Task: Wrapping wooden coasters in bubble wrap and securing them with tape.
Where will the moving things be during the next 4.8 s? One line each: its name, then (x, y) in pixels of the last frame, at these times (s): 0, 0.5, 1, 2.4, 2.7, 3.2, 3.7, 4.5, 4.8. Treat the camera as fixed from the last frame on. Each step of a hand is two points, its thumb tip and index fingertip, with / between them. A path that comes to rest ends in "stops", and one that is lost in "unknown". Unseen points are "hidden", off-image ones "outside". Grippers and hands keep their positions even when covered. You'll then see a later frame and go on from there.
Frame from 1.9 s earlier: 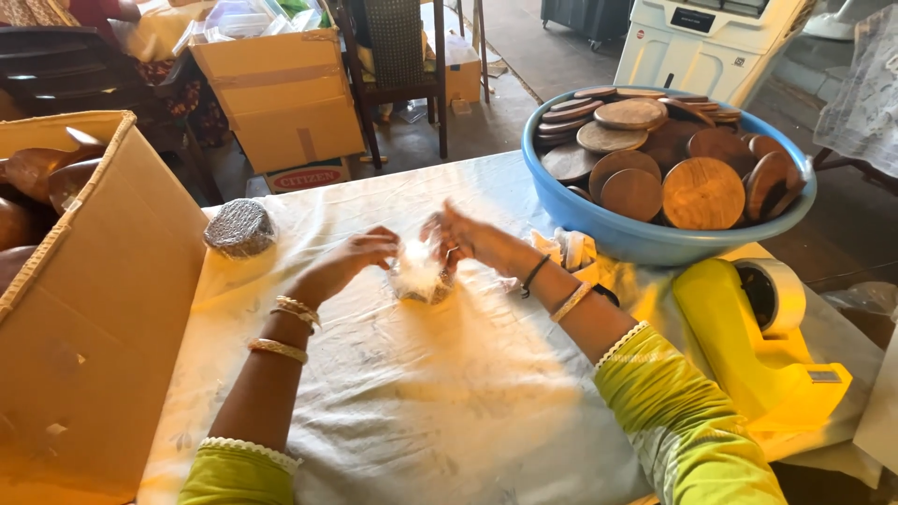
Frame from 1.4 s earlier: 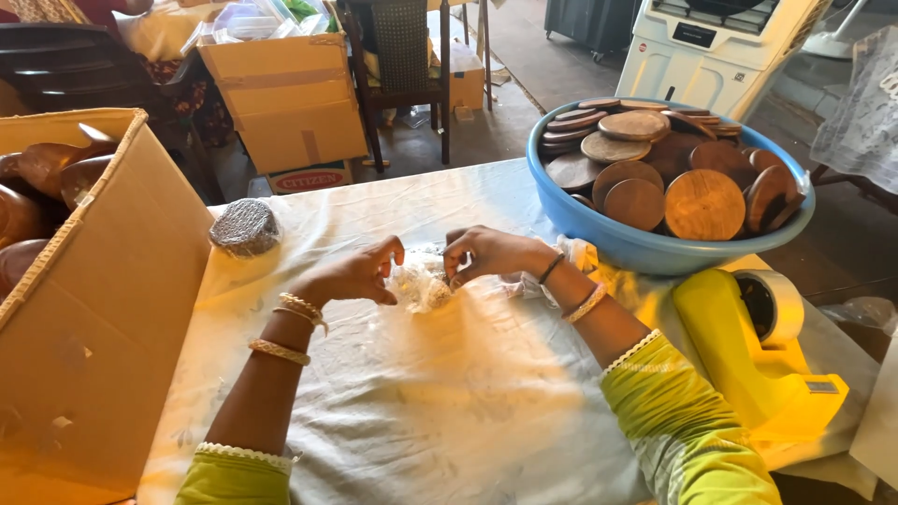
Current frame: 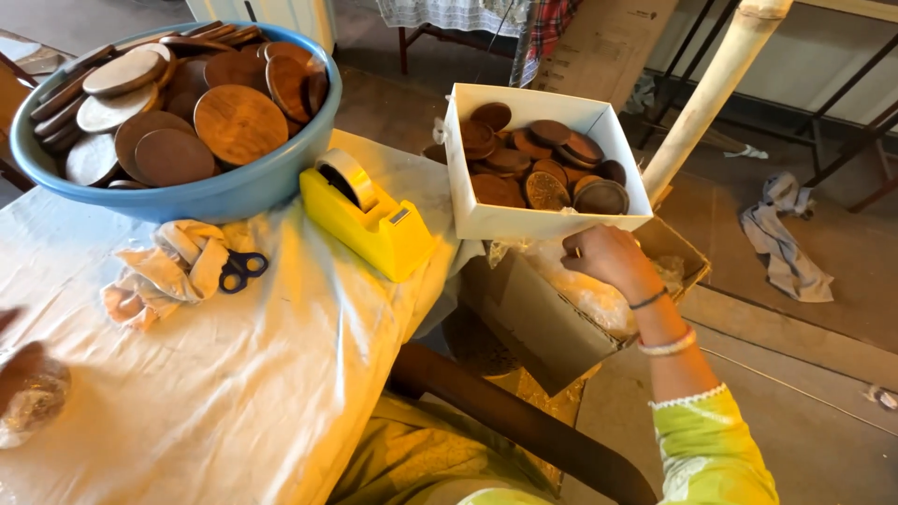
larger bubble wrap sheet: (579, 283) (581, 269) (523, 252) (0, 323) (16, 242) outside (40, 256) (2, 299) outside
left hand: (61, 352)/(81, 313) (530, 302)/(527, 239) (471, 227)/(496, 211) outside (18, 294)/outside outside outside outside outside
right hand: (565, 264)/(573, 258) (597, 245)/(594, 250) (590, 300)/(594, 276) (36, 337)/outside (31, 256)/outside (82, 192)/(58, 205) (32, 227)/(34, 250) (26, 232)/(15, 228) (40, 254)/(33, 252)

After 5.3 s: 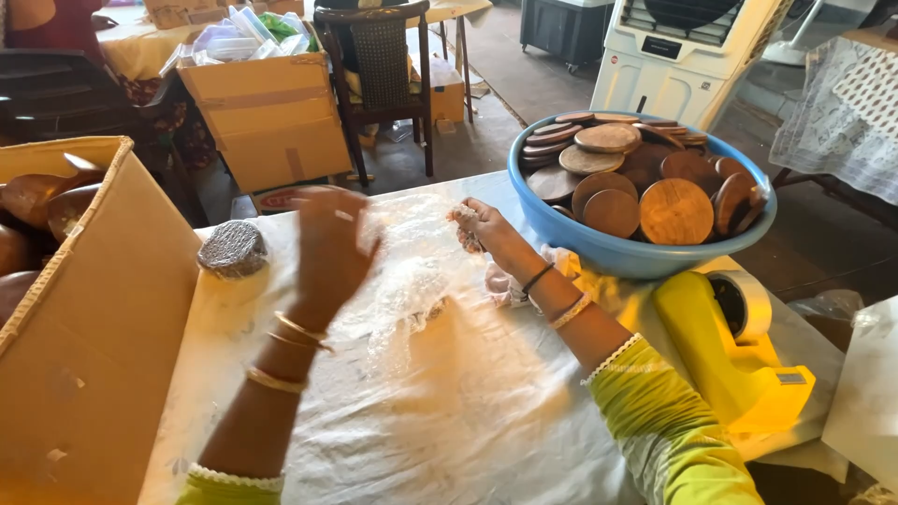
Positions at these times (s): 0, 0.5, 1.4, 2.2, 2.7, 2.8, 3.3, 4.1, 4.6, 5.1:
larger bubble wrap sheet: (411, 260) (427, 261) (523, 272) (461, 328) (410, 314) (409, 317) (399, 332) (371, 373) (368, 382) (375, 396)
left hand: (390, 234)/(367, 205) (491, 332)/(492, 332) (422, 267)/(414, 251) (413, 256)/(409, 236) (365, 228)/(358, 223) (380, 224)/(362, 211) (378, 260)/(381, 267) (366, 282)/(366, 294) (361, 284)/(363, 294) (380, 327)/(379, 327)
right hand: (456, 212)/(451, 219) (469, 202)/(467, 209) (504, 183)/(515, 207) (447, 200)/(451, 204) (429, 220)/(432, 221) (426, 219)/(429, 222) (431, 218)/(415, 233) (445, 242)/(436, 233) (465, 274)/(470, 265) (444, 262)/(451, 256)

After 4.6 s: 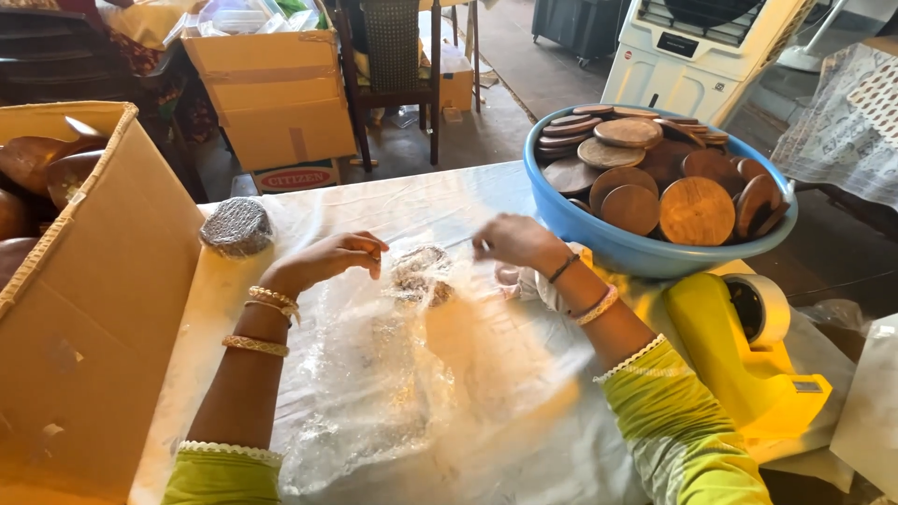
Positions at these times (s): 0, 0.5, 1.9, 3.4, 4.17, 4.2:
stack of round wooden coasters: (422, 276) (422, 276) (417, 272) (382, 349) (382, 356) (382, 356)
larger bubble wrap sheet: (375, 365) (380, 380) (372, 391) (290, 270) (427, 307) (427, 307)
left hand: (372, 266)/(373, 277) (389, 311)/(387, 311) (370, 312)/(371, 311) (389, 208)/(398, 213) (380, 241)/(390, 221) (378, 238)/(388, 219)
right hand: (475, 263)/(482, 255) (456, 250)/(463, 245) (405, 296)/(405, 277) (380, 362)/(364, 309) (447, 255)/(441, 219) (452, 254)/(445, 220)

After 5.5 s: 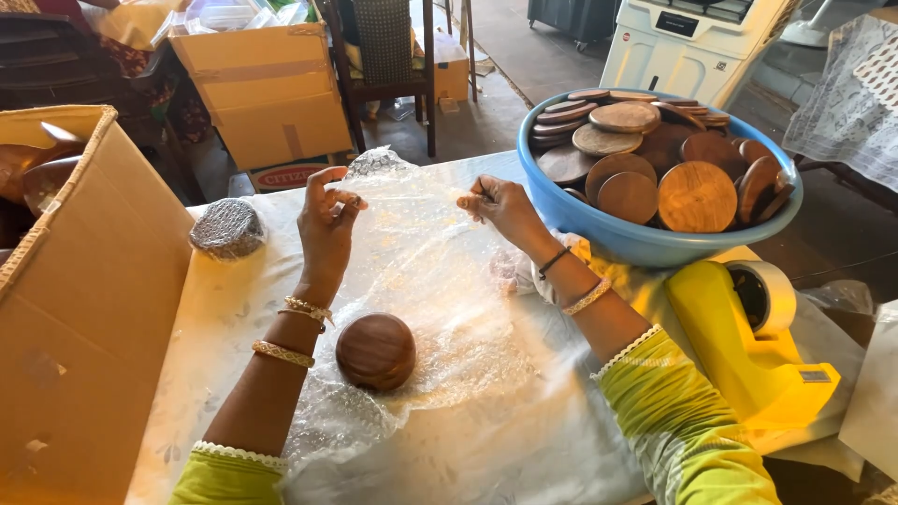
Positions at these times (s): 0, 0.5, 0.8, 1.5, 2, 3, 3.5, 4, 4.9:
larger bubble wrap sheet: (425, 281) (427, 281) (428, 281) (432, 300) (427, 330) (438, 321) (436, 322) (435, 319) (437, 308)
left hand: (359, 199)/(343, 172) (354, 197)/(339, 169) (352, 198)/(352, 184) (386, 216)/(383, 198) (453, 325)/(468, 278) (460, 336)/(477, 294) (462, 339)/(478, 297) (464, 340)/(476, 285) (439, 262)/(423, 258)
right hand: (460, 197)/(475, 208) (469, 182)/(469, 196) (469, 182)/(472, 189) (478, 183)/(471, 182) (450, 229)/(453, 223) (458, 208)/(465, 216) (452, 234)/(452, 227) (469, 223)/(474, 211) (477, 193)/(478, 200)

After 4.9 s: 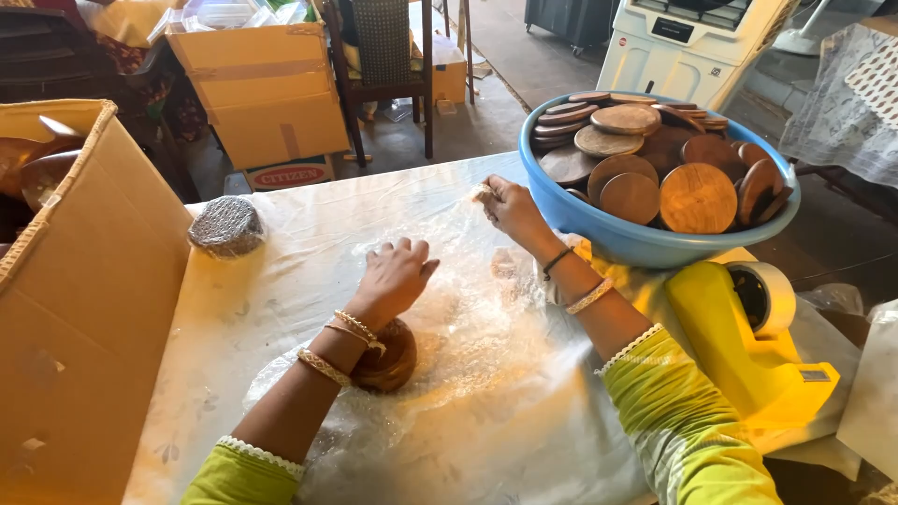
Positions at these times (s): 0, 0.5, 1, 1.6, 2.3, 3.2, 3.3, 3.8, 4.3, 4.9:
stack of round wooden coasters: (382, 355) (382, 355) (382, 355) (382, 355) (382, 355) (369, 352) (370, 353) (382, 372) (446, 234) (442, 256)
larger bubble wrap sheet: (435, 309) (442, 300) (430, 297) (430, 298) (441, 309) (442, 280) stops
left hand: (438, 262)/(421, 258) (403, 241)/(374, 188) (380, 218)/(365, 220) (366, 224)/(365, 223) (376, 233)/(376, 219) (408, 275)/(420, 265) (410, 275)/(421, 264) (416, 285)/(422, 265) (428, 293)/(408, 238) (394, 312)/(348, 286)
right hand: (477, 194)/(478, 201) (471, 190)/(483, 213) (476, 200)/(485, 196) (476, 212)/(480, 199) (495, 227)/(477, 229) (364, 356)/(372, 309) (365, 359)/(374, 311) (386, 389)/(350, 323) (447, 217)/(457, 202) (456, 244)/(443, 235)

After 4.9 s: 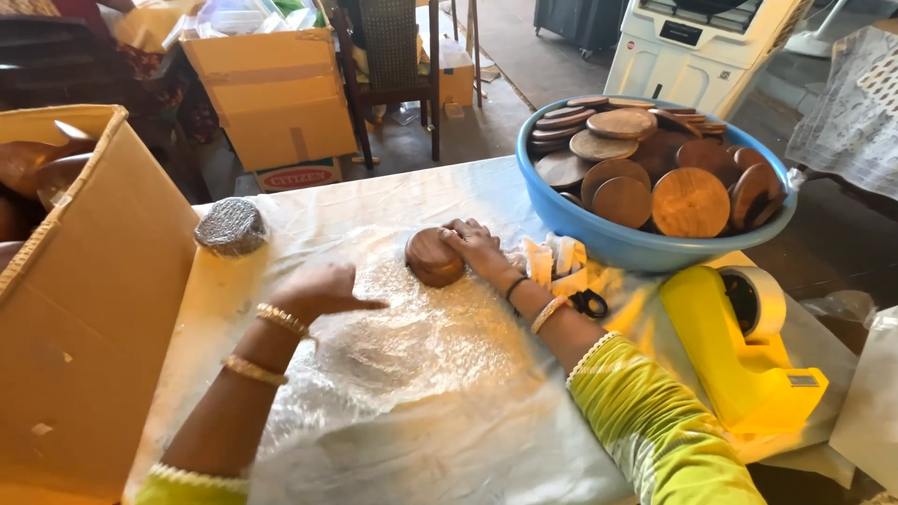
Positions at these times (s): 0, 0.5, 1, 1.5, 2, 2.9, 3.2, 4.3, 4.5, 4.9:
stack of round wooden coasters: (435, 257) (429, 255) (429, 255) (429, 255) (429, 255) (429, 255) (429, 255) (424, 272) stops
smaller bubble wrap piece: (330, 393) (328, 410) (432, 332) (864, 373) outside hidden hidden hidden hidden hidden
left hand: (386, 310)/(343, 285) (283, 346)/(303, 309) (363, 270)/(385, 249) (463, 274)/(470, 258) (415, 284)/(418, 275) (403, 290)/(389, 238) (403, 313)/(390, 249) (403, 320)/(392, 253) (403, 319)/(393, 253) (402, 306)/(397, 246)
right hand: (451, 245)/(438, 236) (440, 244)/(432, 238) (411, 303)/(395, 225) (860, 333)/(890, 308) outside (745, 430)/(748, 401) (483, 285)/(483, 270) (434, 252)/(422, 245) (445, 234)/(439, 231) (460, 221)/(467, 215)

